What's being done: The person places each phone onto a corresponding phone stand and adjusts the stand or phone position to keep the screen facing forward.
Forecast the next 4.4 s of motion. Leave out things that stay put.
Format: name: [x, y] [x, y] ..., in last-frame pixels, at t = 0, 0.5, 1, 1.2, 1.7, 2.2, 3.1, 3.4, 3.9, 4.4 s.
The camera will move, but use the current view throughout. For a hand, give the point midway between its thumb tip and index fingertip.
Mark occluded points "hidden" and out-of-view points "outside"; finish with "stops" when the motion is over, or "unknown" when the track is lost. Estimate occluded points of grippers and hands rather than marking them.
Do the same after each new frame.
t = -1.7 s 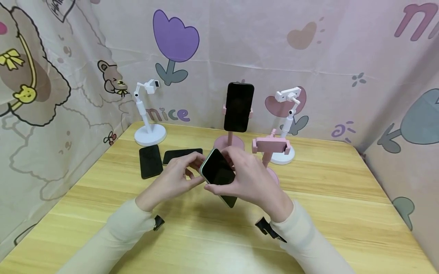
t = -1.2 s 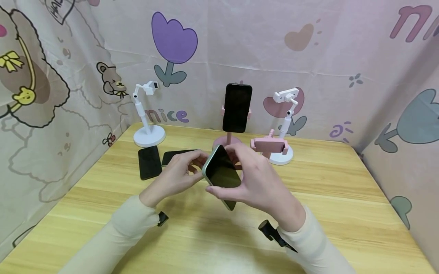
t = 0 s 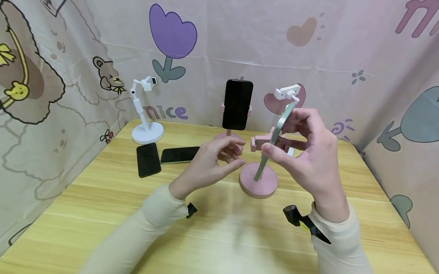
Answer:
black-screen phone with pale green edge: [274, 140] [294, 131] [298, 127] [294, 127] [289, 126] [286, 122] [300, 114] [303, 114] [304, 114] [292, 121]
left hand: [240, 156] [251, 152] [254, 147] stops
right hand: [270, 132] [293, 119] [296, 115] [292, 115] [288, 111] [285, 105] [300, 96] [305, 95] [304, 96] [293, 104]

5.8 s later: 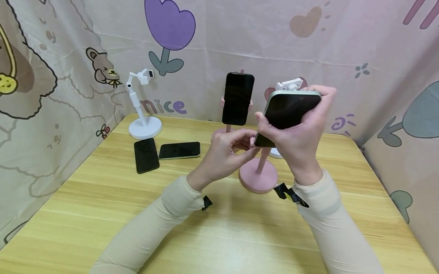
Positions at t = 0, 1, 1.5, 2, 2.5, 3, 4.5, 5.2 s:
black-screen phone with pale green edge: [285, 116] [283, 119] [283, 119] [280, 121] [277, 130] [276, 136] [275, 140] [275, 140]
right hand: [279, 101] [274, 104] [276, 103] [286, 99] [283, 111] [281, 121] [283, 132] [276, 150]

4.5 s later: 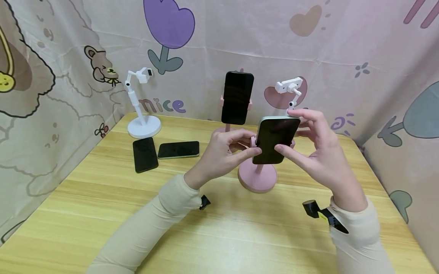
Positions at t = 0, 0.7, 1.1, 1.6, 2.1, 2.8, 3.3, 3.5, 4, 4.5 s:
black-screen phone with pale green edge: [274, 139] [274, 139] [274, 139] [274, 139] [274, 139] [277, 140] [302, 142] [310, 141] [333, 137] [350, 128]
pink phone stand: [259, 167] [259, 167] [259, 167] [259, 167] [259, 167] [261, 167] [280, 168] [286, 167] [304, 164] [319, 154]
right hand: [283, 131] [275, 150] [268, 157] [272, 149] [270, 148] [278, 152] [299, 151] [308, 152] [329, 147] [341, 137]

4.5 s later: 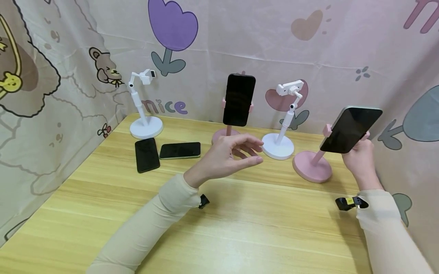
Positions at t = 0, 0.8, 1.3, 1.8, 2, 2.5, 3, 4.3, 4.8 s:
black-screen phone with pale green edge: [350, 130] hidden hidden [350, 117] stops
pink phone stand: [319, 155] hidden hidden [322, 141] stops
left hand: [259, 155] [259, 155] [258, 162] [258, 168] [258, 169] [256, 175] [241, 173] [212, 170] [209, 169]

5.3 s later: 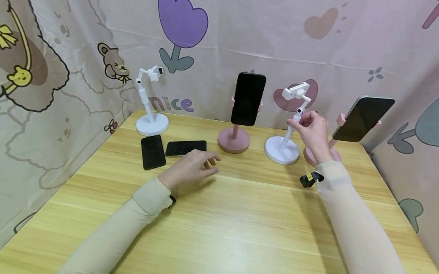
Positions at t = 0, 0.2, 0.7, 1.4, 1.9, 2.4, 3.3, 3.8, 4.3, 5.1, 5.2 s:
white phone stand with jointed arm: [293, 125] [293, 126] [292, 131] [290, 138] [289, 143] [284, 146] [269, 148] [268, 149] [268, 147] [264, 147] [264, 148]
right hand: [292, 120] [292, 122] [290, 128] [288, 138] [287, 144] [282, 147] [266, 146] [263, 143] [265, 141] [261, 138] [260, 138]

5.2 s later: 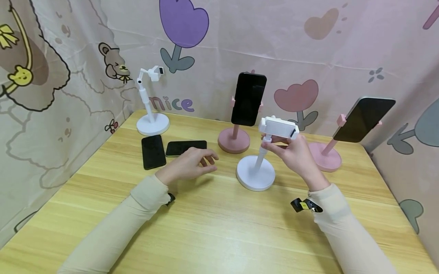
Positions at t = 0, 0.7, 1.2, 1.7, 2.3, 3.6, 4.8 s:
black-screen phone with pale green edge: [186, 148] [186, 148] [186, 148] [186, 148] [186, 149] [189, 151] [195, 160]
left hand: [213, 165] [212, 166] [192, 147] [180, 142] [176, 145] [178, 149] [182, 161]
right hand: [261, 138] [262, 148] [263, 164] [245, 178] [216, 187] [198, 171] [199, 172]

